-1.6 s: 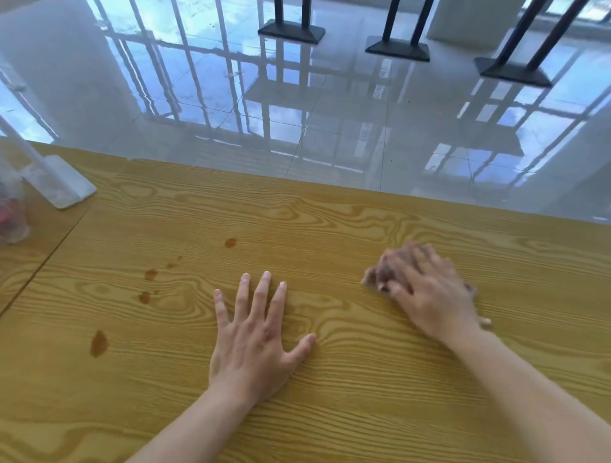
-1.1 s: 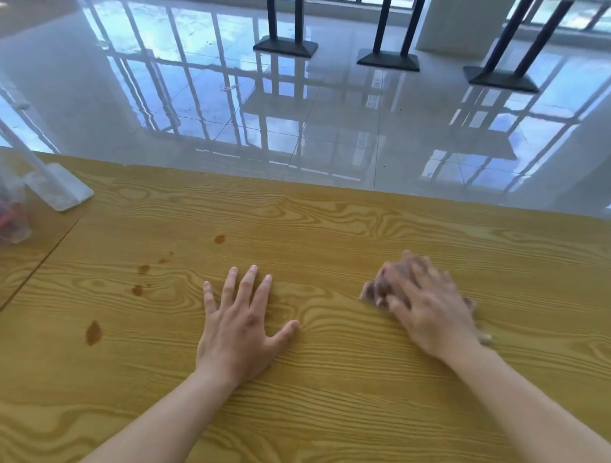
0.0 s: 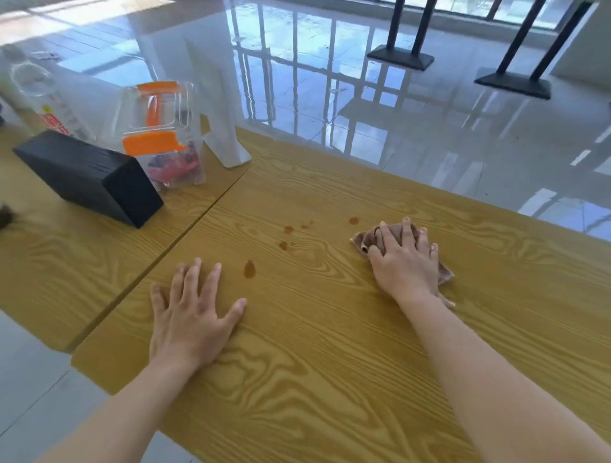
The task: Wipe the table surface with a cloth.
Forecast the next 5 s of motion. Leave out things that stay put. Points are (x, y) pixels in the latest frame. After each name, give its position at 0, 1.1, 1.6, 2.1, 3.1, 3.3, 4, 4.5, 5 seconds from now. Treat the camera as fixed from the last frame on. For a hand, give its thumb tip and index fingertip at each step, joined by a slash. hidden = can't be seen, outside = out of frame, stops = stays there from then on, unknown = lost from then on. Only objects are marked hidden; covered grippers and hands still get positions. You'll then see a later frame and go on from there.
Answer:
brown cloth: (396, 248) (314, 232) (289, 231) (260, 275) (327, 182) (250, 226) (305, 257) (238, 271) (235, 281)
left hand: (240, 297)/(215, 262) (240, 299)/(214, 261) (242, 300)/(215, 262) (208, 299)/(201, 264) (206, 290)/(210, 256) (206, 291)/(209, 260) (205, 297)/(194, 271) (179, 282)/(188, 263) (211, 297)/(212, 269)
right hand: (372, 245)/(382, 223) (296, 232)/(298, 207) (267, 235)/(268, 210) (230, 286)/(227, 256) (306, 178)/(315, 164) (224, 229)/(224, 205) (288, 268)/(284, 241) (199, 287)/(200, 256) (243, 316)/(243, 283)

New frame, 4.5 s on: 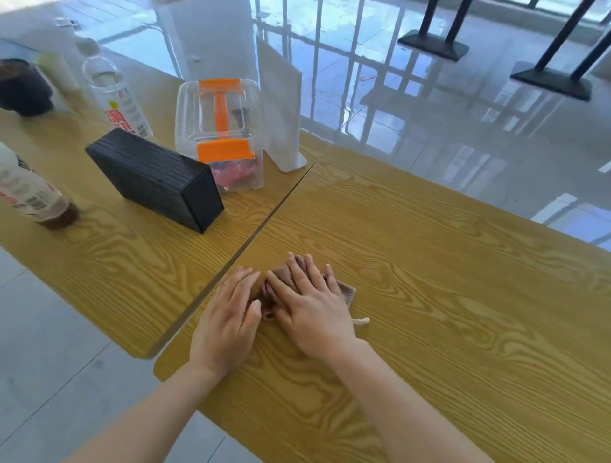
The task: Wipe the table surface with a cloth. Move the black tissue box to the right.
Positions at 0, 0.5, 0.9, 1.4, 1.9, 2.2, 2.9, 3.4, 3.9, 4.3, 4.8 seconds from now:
brown cloth: (305, 286) (301, 296) (252, 291) (173, 268) (135, 263) (146, 267) stops
black tissue box: (156, 179) (156, 179) (156, 179) (156, 179) (156, 179) (156, 179) (163, 178) (157, 178) (241, 205) (422, 273) outside
left hand: (255, 298)/(257, 275) (286, 315)/(281, 284) (220, 318)/(229, 290) (139, 304)/(144, 270) (128, 276)/(120, 245) (116, 222)/(108, 176) (139, 186)/(159, 138) (136, 194)/(151, 136) (211, 218)/(235, 148) (375, 274)/(409, 192) (608, 363)/outside
right hand: (273, 304)/(271, 270) (312, 333)/(311, 300) (272, 320)/(262, 296) (185, 289)/(175, 265) (143, 268)/(145, 243) (163, 219)/(182, 178) (166, 192)/(197, 152) (170, 198)/(201, 139) (267, 241)/(308, 168) (465, 332)/(517, 239) outside

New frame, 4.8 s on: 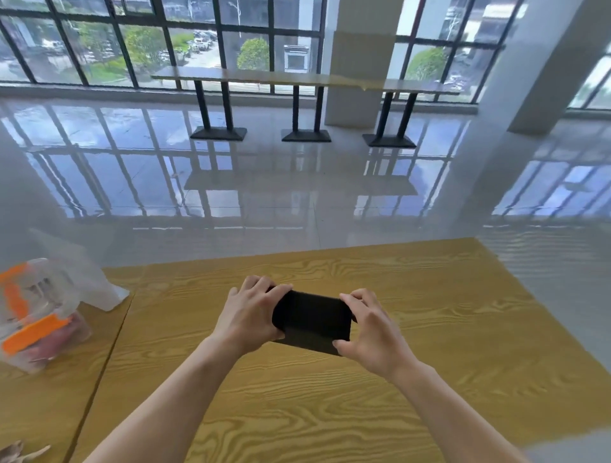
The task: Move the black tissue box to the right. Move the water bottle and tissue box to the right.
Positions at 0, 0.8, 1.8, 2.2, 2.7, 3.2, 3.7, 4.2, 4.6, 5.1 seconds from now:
black tissue box: (307, 321) (408, 301) (451, 271) (449, 275) (449, 272) (444, 263) stops
left hand: (286, 329)/(292, 284) (396, 295)/(407, 262) (448, 260)/(454, 235) (446, 262)/(452, 236) (452, 256)/(452, 232) (447, 244)/(438, 219) (388, 255)/(373, 226) (281, 293)/(260, 257) (172, 325)/(141, 287) (106, 326)/(66, 295)
right hand: (332, 340)/(342, 289) (439, 313)/(449, 279) (487, 267)/(491, 247) (484, 270)/(489, 250) (481, 261)/(489, 244) (472, 251)/(476, 232) (417, 254)/(412, 229) (320, 285)/(315, 252) (228, 307)/(221, 270) (168, 294)/(156, 262)

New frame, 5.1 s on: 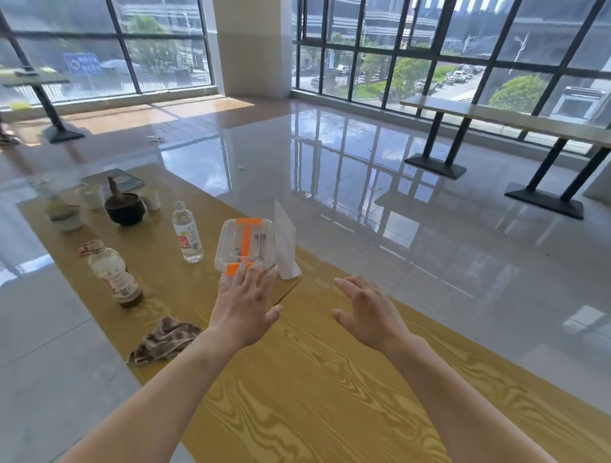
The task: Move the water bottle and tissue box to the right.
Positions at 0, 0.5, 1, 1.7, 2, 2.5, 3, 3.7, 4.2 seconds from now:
clear water bottle: (187, 233) (187, 233) (187, 233) (186, 226) (185, 222) (188, 197) (219, 207) (333, 299) (470, 441)
white acrylic sign stand: (285, 241) (285, 241) (285, 241) (286, 239) (290, 235) (309, 237) (332, 262) (461, 394) outside
left hand: (282, 302)/(274, 264) (232, 253)/(230, 228) (197, 211)/(197, 197) (187, 209)/(183, 208) (184, 208)/(178, 209) (190, 180)/(186, 181) (231, 181)/(229, 181) (357, 262)/(353, 262) (483, 371)/(472, 370)
right hand: (332, 308)/(337, 274) (290, 245)/(295, 225) (278, 216)/(286, 211) (289, 217)/(285, 220) (297, 212)/(293, 217) (318, 212)/(313, 213) (347, 234)/(341, 234) (514, 385)/(516, 397) outside

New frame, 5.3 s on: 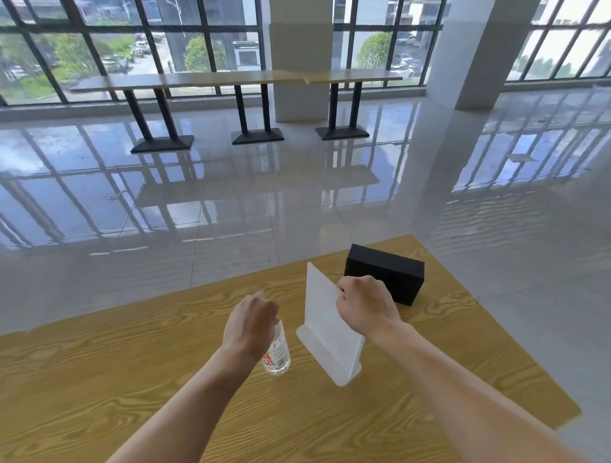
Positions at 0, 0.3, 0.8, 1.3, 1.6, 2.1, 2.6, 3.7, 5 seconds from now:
clear water bottle: (274, 346) (280, 348) (263, 360) (262, 353) stops
white acrylic sign stand: (331, 325) (338, 323) (329, 329) (349, 327) (376, 339) (445, 343) (479, 332) (439, 270) (417, 244)
left hand: (274, 314)/(268, 318) (276, 317)/(269, 325) (263, 329)/(258, 333) (309, 307)/(306, 283) (370, 288)/(384, 260) (457, 281)/(460, 287) (496, 273)/(500, 276) (447, 226)/(452, 223) (426, 198)/(422, 194)
right hand: (349, 291)/(350, 305) (356, 290)/(357, 303) (349, 299)/(349, 312) (373, 296)/(374, 312) (406, 298)/(408, 314) (496, 303)/(506, 316) (536, 304)/(533, 309) (473, 251)/(479, 252) (445, 224)/(446, 227)

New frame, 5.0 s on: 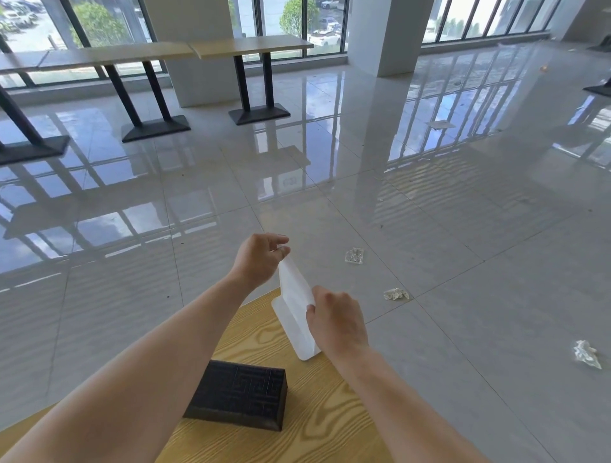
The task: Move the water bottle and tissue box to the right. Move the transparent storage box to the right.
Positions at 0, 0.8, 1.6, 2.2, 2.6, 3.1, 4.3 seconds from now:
left hand: (287, 249)/(285, 240) (265, 274)/(259, 242) outside unknown
right hand: (313, 299)/(315, 303) (309, 297)/(325, 272) outside/(53, 442) unknown

